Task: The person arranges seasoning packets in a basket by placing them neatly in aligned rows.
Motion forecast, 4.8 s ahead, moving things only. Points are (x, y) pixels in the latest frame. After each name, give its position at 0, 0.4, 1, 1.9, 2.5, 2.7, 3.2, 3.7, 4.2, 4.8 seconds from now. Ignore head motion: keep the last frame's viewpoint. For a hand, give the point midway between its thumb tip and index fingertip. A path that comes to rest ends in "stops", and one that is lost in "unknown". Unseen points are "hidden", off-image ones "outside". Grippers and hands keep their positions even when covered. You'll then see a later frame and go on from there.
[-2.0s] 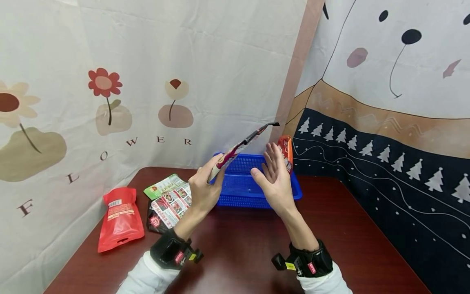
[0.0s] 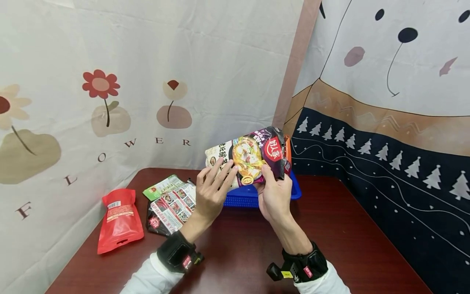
purple and cream pickled fish seasoning packet: (246, 158) (254, 154) (269, 148) (274, 146) (273, 145) (277, 143) (273, 144) (265, 151) (265, 160) (264, 165)
left hand: (233, 171) (241, 175) (219, 160) (213, 179) stops
right hand: (267, 158) (271, 155) (286, 150) (291, 148) (291, 147) (293, 146) (284, 146) (277, 153) (274, 156) (270, 162)

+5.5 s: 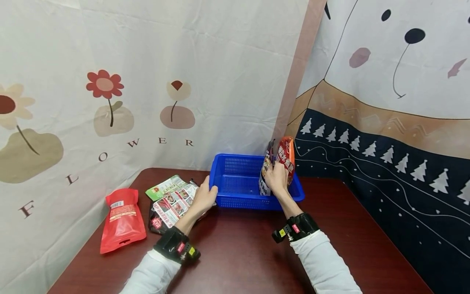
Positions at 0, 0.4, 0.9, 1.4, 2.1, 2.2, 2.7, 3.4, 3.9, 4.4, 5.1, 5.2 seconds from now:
left hand: (215, 182) (215, 182) (214, 182) (215, 182) (215, 182) (215, 182) (215, 182) (198, 172) (182, 180) (183, 188) (182, 192) (182, 193)
right hand: (271, 168) (271, 169) (270, 168) (272, 155) (267, 147) (266, 148) (250, 167) (220, 197) (205, 207) (204, 210) (201, 209) (200, 210)

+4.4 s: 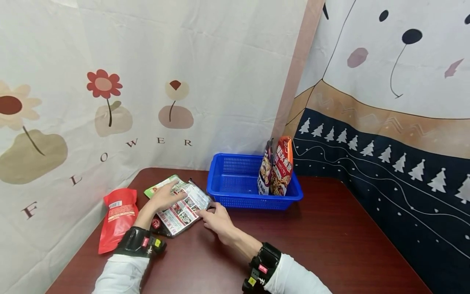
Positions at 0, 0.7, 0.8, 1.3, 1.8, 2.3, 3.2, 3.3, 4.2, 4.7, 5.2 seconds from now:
black and red boiled fish seasoning packet: (181, 209) (180, 210) (180, 210) (177, 213) (170, 215) (179, 205) (226, 183) (230, 180) (245, 182) (246, 197) (245, 200)
left hand: (182, 188) (181, 192) (181, 193) (177, 195) (170, 196) (181, 183) (215, 163) (218, 161) (223, 161) (238, 179) (241, 192)
right hand: (202, 209) (200, 209) (199, 210) (201, 209) (191, 212) (202, 200) (249, 166) (252, 162) (263, 162) (253, 176) (249, 180)

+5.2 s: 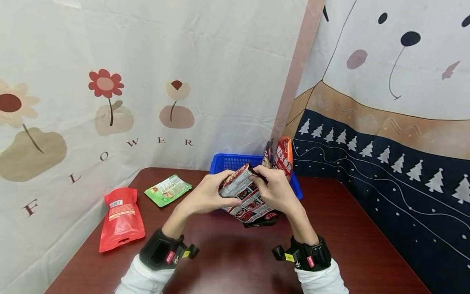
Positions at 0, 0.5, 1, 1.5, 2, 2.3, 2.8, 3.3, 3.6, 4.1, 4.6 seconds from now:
black and red boiled fish seasoning packet: (248, 197) (247, 198) (245, 198) (237, 182) (230, 161) (228, 152) (229, 150) (234, 153) (236, 153) (243, 153) (244, 167)
left hand: (242, 191) (239, 193) (237, 192) (224, 178) (213, 159) (212, 156) (215, 156) (221, 159) (223, 160) (227, 162) (214, 155)
right hand: (250, 179) (250, 179) (249, 178) (261, 160) (276, 150) (276, 150) (256, 156) (260, 155) (262, 153) (268, 152) (263, 161)

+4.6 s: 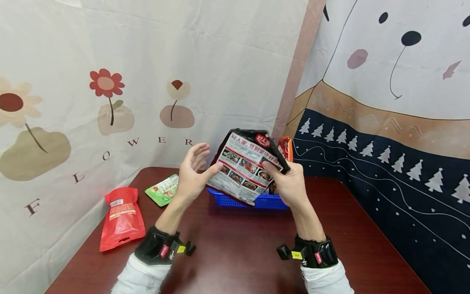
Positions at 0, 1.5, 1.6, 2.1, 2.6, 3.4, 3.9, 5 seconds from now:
black and red boiled fish seasoning packet: (245, 167) (246, 177) (246, 177) (239, 167) (230, 154) (244, 165) (246, 166) (253, 161)
left hand: (214, 154) (241, 188) (241, 188) (236, 178) (224, 167) (225, 167) (235, 171) (246, 178)
right hand: (264, 161) (262, 172) (262, 172) (268, 154) (265, 154) (243, 167) (247, 166) (266, 158)

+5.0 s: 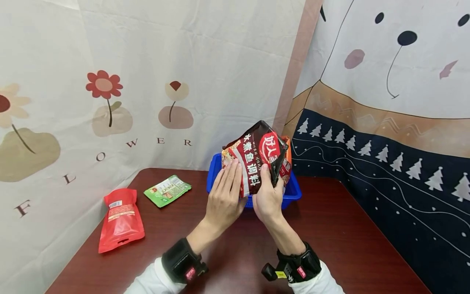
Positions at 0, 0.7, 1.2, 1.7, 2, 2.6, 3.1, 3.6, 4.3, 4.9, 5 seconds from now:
black and red boiled fish seasoning packet: (252, 161) (271, 156) (276, 153) (275, 153) (275, 152) (264, 150) (254, 155) (249, 165) (250, 170) stops
left hand: (245, 178) (221, 164) (209, 176) (214, 184) stops
right hand: (264, 158) (285, 149) (291, 147) (288, 148) (287, 147) (274, 140) (259, 147) (253, 154) (253, 161) stops

